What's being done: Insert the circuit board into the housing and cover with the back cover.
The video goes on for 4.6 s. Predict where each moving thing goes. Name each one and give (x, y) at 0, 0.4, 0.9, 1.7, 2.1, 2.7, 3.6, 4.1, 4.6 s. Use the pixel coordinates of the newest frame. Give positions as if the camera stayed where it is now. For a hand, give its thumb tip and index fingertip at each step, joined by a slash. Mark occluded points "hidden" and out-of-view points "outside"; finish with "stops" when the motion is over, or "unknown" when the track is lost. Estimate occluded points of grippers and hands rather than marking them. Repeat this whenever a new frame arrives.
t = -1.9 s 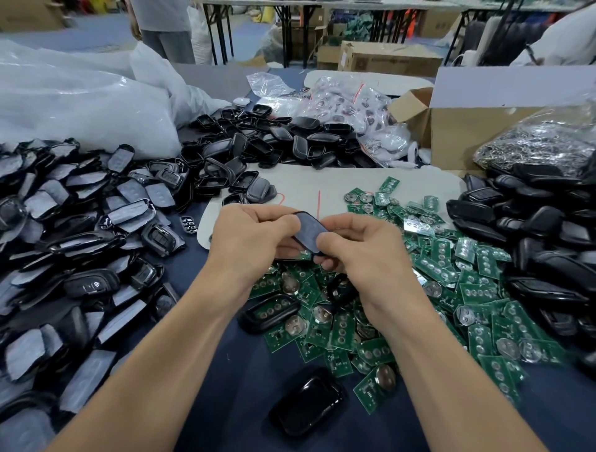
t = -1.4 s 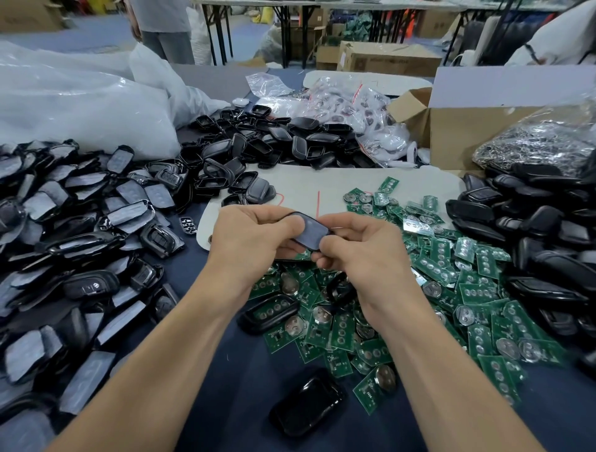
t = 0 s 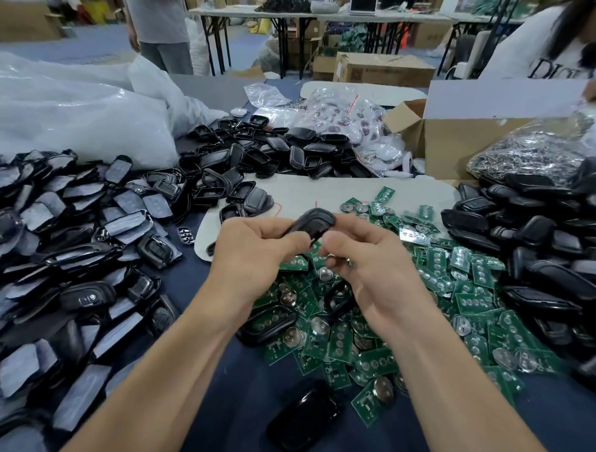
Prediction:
black key fob with grey film: (311, 226) (324, 230) (321, 231) (313, 238) (319, 231) (311, 232) (314, 232) (330, 220) (328, 223)
left hand: (309, 237)/(315, 225) (317, 253)/(322, 236) (309, 245)/(312, 235) (303, 238)/(309, 238) (302, 226)/(307, 216) (305, 239)/(314, 219) (294, 227)/(302, 205) (266, 221)/(268, 212) (277, 228)/(279, 215)
right hand: (320, 237)/(316, 227) (328, 234)/(329, 232) (337, 233)/(338, 224) (313, 258)/(306, 222) (321, 245)/(309, 223) (316, 244)/(296, 236) (317, 245)/(297, 227) (336, 234)/(320, 217) (332, 237)/(317, 220)

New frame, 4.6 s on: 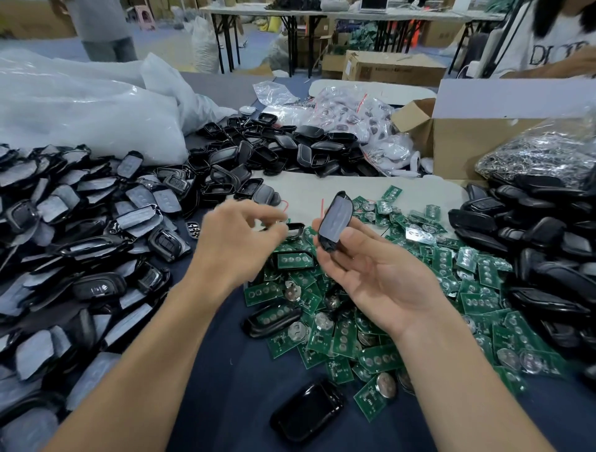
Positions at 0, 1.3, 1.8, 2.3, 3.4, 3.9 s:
black key fob with grey film: (335, 220) (316, 228) (309, 233) stops
left hand: (284, 224)/(286, 211) (313, 227)/(312, 200) (301, 252)/(309, 210) (309, 256)/(310, 207) (308, 248)/(311, 206) (318, 258)/(314, 209)
right hand: (339, 233)/(324, 217) (310, 243)/(318, 219) (301, 254)/(308, 225) (302, 252)/(315, 204) (314, 250)/(315, 222) (308, 257)/(313, 224)

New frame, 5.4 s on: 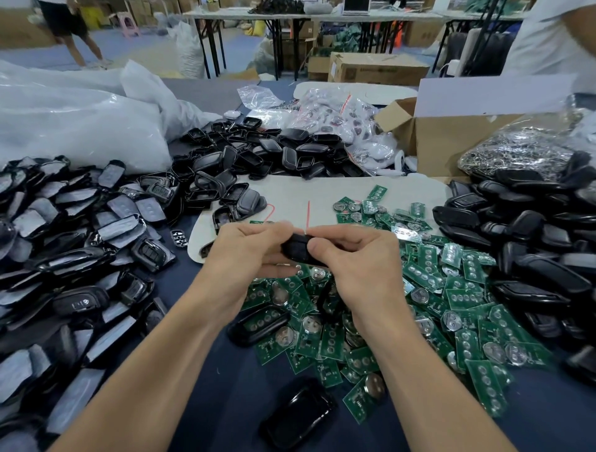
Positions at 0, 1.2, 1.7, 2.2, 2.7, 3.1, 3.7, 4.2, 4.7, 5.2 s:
black key fob with grey film: (301, 248) (306, 234) (292, 236) (300, 231) (315, 223) (312, 237) (314, 226) hidden hidden hidden
black key fob housing: (248, 202) (248, 202) (248, 202) (248, 202) (248, 202) (248, 202) (248, 202) (248, 202) (246, 194) (267, 212)
left hand: (289, 224)/(305, 237) (302, 220)/(305, 212) (281, 209)/(307, 218) (283, 212)/(309, 217) (307, 240)/(317, 214) (323, 238)/(328, 211) (303, 220)/(313, 222) (253, 218)/(263, 210) (252, 207)/(250, 180) (271, 207)/(276, 196)
right hand: (306, 241)/(304, 225) (304, 236)/(305, 222) (290, 243)/(292, 236) (305, 234)/(302, 233) (313, 243)/(306, 231) (310, 250)/(296, 246) (305, 247)/(298, 246) (340, 233)/(338, 210) (318, 253)/(288, 221) (334, 229)/(338, 218)

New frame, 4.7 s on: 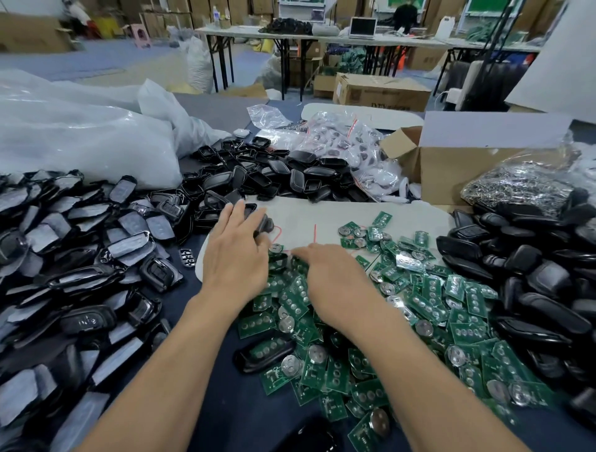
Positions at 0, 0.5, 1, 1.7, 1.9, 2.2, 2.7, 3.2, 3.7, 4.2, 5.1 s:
black key fob housing: (254, 217) (276, 239) (314, 267) (313, 262) (314, 261) (316, 256) (315, 257) (317, 264) (320, 264) (321, 276) (124, 188)
green circuit board: hidden (352, 254) (338, 265) (360, 249) (342, 253) (334, 255) (320, 258) (317, 266) (319, 262) (250, 235) (126, 185)
black back cover with grey film: (158, 273) (158, 273) (158, 273) (158, 273) (158, 273) (158, 273) (158, 273) (158, 273) (158, 273) (158, 273) (213, 273)
left hand: (259, 229)/(259, 203) (280, 232)/(285, 222) (322, 269)/(325, 272) (315, 282)/(319, 242) (311, 275)/(317, 246) (303, 257)/(318, 247) (299, 253)/(315, 254) (306, 265)/(319, 271) (309, 264)/(319, 256) (315, 280)/(335, 259) (132, 196)/(121, 184)
right hand: (323, 279)/(294, 244) (341, 257)/(345, 248) (329, 267)/(329, 266) (347, 248)/(358, 237) (344, 252)/(345, 248) (342, 254)/(343, 253) (330, 255)/(331, 261) (327, 258)/(330, 273) (320, 256)/(347, 263) (316, 274)/(316, 273) (174, 286)/(166, 278)

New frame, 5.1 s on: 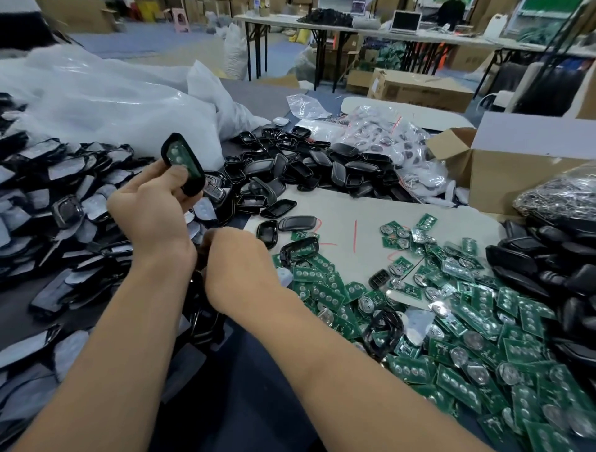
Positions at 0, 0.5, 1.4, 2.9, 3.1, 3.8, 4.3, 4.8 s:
black key fob housing: (183, 164) (231, 179) (330, 235) (338, 238) (344, 244) (357, 246) (384, 291) (368, 276)
green circuit board: (183, 162) (231, 176) (332, 234) (340, 238) (346, 243) (360, 245) (366, 261) (371, 276)
black back cover with grey film: (263, 259) (295, 262) (335, 283) (349, 279) (354, 282) (383, 275) (418, 292) (390, 299)
left hand: (186, 173)/(178, 161) (231, 186)/(228, 174) (327, 234)/(334, 216) (333, 238)/(338, 225) (339, 244)/(343, 229) (351, 245)/(356, 230) (389, 296)/(402, 276) (367, 274)/(372, 257)
right hand: (216, 267)/(209, 258) (298, 269)/(305, 256) (351, 282)/(334, 270) (370, 273)/(349, 260) (375, 271)/(355, 251) (396, 265)/(395, 253) (399, 296)/(399, 273) (394, 295)/(388, 282)

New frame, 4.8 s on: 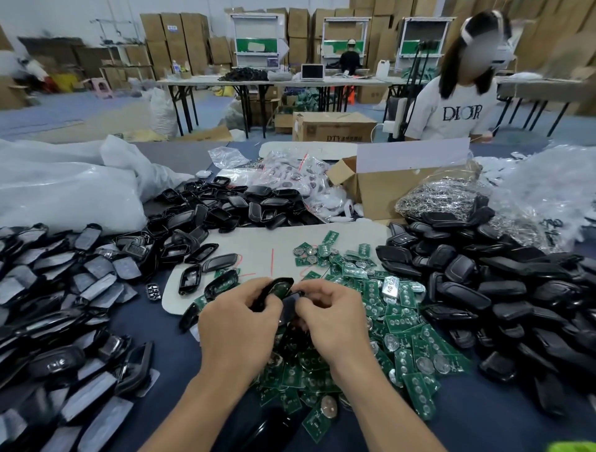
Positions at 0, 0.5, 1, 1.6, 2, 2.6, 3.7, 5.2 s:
black key fob housing: (274, 293) (270, 284) (273, 291) (266, 287) (265, 289) (266, 290) (250, 288) (266, 289)
green circuit board: (277, 292) (271, 283) (274, 290) (268, 287) (267, 289) (268, 291) (252, 290) hidden
black back cover with grey film: (291, 307) (287, 305) (300, 297) (297, 295) (294, 297) (298, 297) (291, 289) (281, 296)
left hand: (272, 292)/(275, 276) (269, 287)/(274, 272) (286, 300)/(296, 291) (290, 299)/(287, 285) (288, 305)/(286, 288) (290, 307)/(284, 296) (245, 273)/(266, 274) (274, 280)/(285, 276)
right hand: (298, 303)/(290, 294) (299, 295)/(291, 286) (308, 286)/(304, 273) (301, 292)/(300, 276) (297, 291)/(297, 275) (295, 296)/(296, 293) (288, 295)/(284, 281) (283, 301)/(269, 270)

